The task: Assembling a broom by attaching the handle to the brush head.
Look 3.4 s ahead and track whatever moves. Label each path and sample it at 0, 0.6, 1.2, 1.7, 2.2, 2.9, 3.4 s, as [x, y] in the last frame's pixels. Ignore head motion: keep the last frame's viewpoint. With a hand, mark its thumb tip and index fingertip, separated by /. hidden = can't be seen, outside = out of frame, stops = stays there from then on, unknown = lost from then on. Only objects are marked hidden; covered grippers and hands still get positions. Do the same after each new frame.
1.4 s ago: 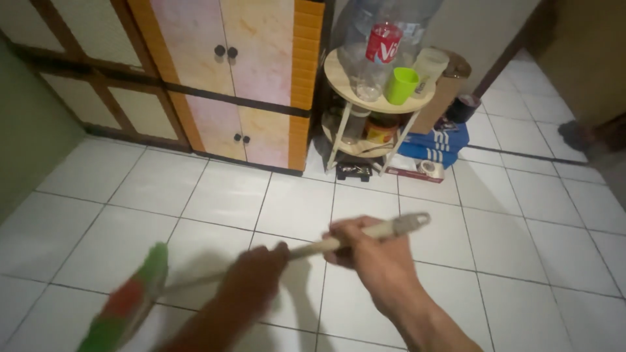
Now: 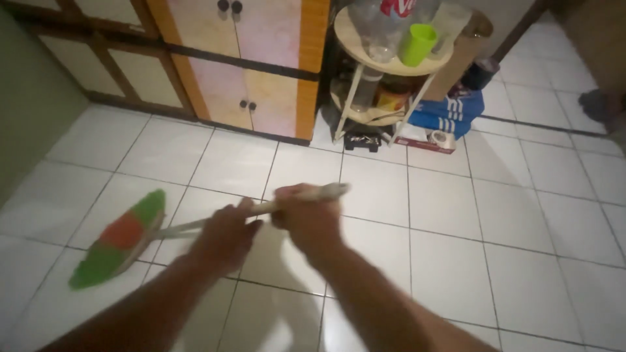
broom with green and red bristles: [220, 219] [243, 188] [305, 192] [232, 224] [291, 195] [292, 225] [206, 233]
left hand: [254, 225]/[248, 219] [275, 185]/[271, 174] [320, 200]/[313, 194] [270, 217]/[266, 224] [304, 195]/[305, 188] [317, 222]/[309, 223] [234, 234]/[225, 234]
right hand: [278, 215]/[280, 216] [319, 162]/[310, 167] [390, 145]/[375, 150] [295, 209]/[296, 212] [369, 151]/[361, 155] [370, 185]/[360, 189] [261, 199]/[265, 207]

